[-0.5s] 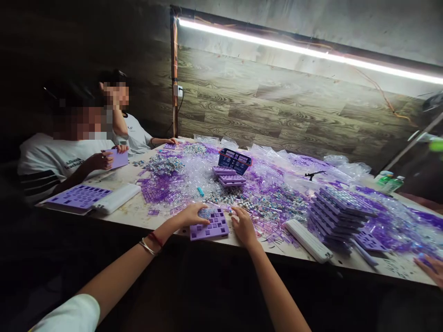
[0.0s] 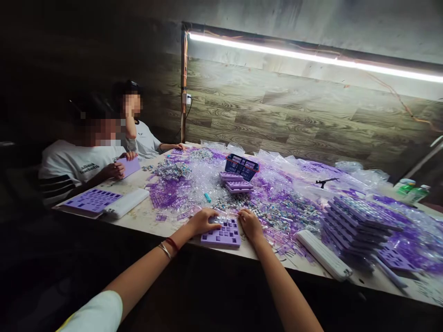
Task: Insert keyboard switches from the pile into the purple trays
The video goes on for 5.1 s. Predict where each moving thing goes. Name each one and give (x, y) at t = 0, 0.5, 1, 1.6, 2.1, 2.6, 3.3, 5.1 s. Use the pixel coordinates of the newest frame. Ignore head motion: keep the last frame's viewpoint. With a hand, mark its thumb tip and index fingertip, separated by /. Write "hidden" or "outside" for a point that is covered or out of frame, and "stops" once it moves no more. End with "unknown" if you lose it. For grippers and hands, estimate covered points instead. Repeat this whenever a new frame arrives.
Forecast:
left hand: (220, 225)/(219, 216) (220, 225)/(220, 216) (220, 225)/(219, 217) (222, 216)/(216, 217) (219, 206)/(222, 205) (216, 205)/(218, 206) (226, 213)/(228, 211) (228, 210)/(228, 208)
right hand: (242, 216)/(237, 217) (234, 218)/(231, 217) (234, 219)/(231, 215) (230, 224)/(225, 225) stops

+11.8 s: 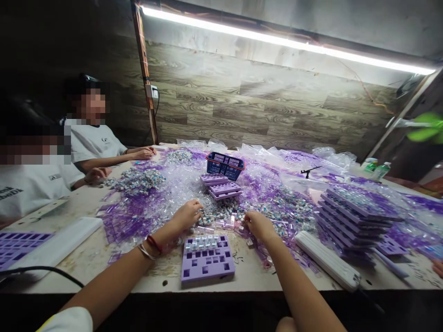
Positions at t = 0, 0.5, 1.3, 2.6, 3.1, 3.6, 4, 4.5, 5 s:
small clear keyboard switch: hidden (244, 220) (219, 238) (220, 239) (220, 240) (219, 241) (219, 241) (220, 241) (235, 226)
left hand: (200, 212)/(203, 210) (198, 213)/(200, 215) (214, 221)/(218, 216) (214, 224)/(220, 220) (215, 223)/(220, 220) (215, 224)/(220, 221) (216, 227)/(220, 222) (216, 227)/(220, 222) (202, 202)/(201, 200)
right hand: (250, 221)/(245, 222) (248, 220)/(243, 219) (227, 243)/(216, 244) (224, 242)/(218, 244) (224, 242)/(218, 245) (223, 243)/(218, 246) (223, 243)/(218, 247) (223, 244)/(218, 247) (237, 228)/(233, 229)

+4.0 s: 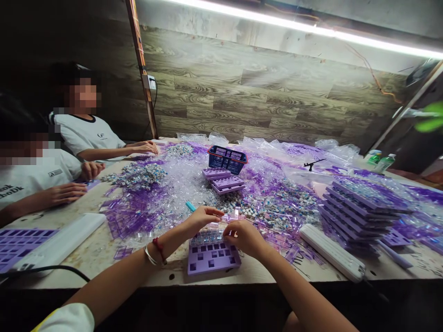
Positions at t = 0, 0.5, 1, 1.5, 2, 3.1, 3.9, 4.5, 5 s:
small clear keyboard switch: (224, 234) (225, 234) (239, 220) (226, 221) (227, 226) (224, 229) (224, 232) stops
left hand: (221, 221)/(225, 216) (220, 221)/(224, 216) (206, 197)/(204, 194) (226, 227)/(223, 219) (228, 232)/(226, 224) (222, 228)/(228, 229) (223, 232)/(227, 231) stops
right hand: (228, 236)/(223, 240) (228, 237)/(223, 240) (242, 221)/(238, 222) (231, 223)/(228, 223) (230, 229)/(228, 228) (232, 238)/(227, 237) stops

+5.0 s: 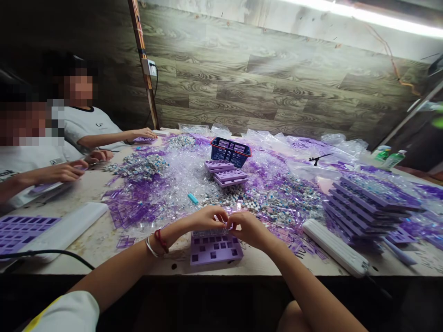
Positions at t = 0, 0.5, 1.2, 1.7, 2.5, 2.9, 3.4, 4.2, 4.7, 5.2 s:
right hand: (233, 231)/(227, 232) (231, 230)/(226, 232) (239, 223)/(235, 223) (238, 224)/(235, 224) (239, 223)/(236, 223) (239, 223)/(236, 224) (240, 224)/(238, 225) (233, 229)/(230, 228) (232, 229)/(229, 230) (233, 229)/(228, 232)

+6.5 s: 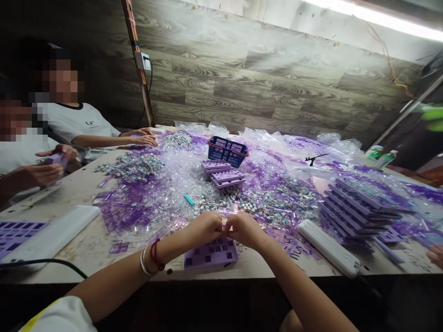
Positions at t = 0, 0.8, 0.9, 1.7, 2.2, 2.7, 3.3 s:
small clear keyboard switch: hidden hidden hidden (239, 245) (230, 227) (226, 226) (224, 225)
left hand: (226, 233)/(219, 240) (188, 201)/(197, 202) (188, 202)/(197, 202) (184, 209)/(194, 207) (204, 208)/(205, 208) (229, 229)/(228, 223) (224, 227)/(226, 224)
right hand: (228, 233)/(222, 234) (214, 210)/(208, 210) (216, 210)/(210, 209) (245, 246)/(238, 248) (232, 232)/(227, 230) stops

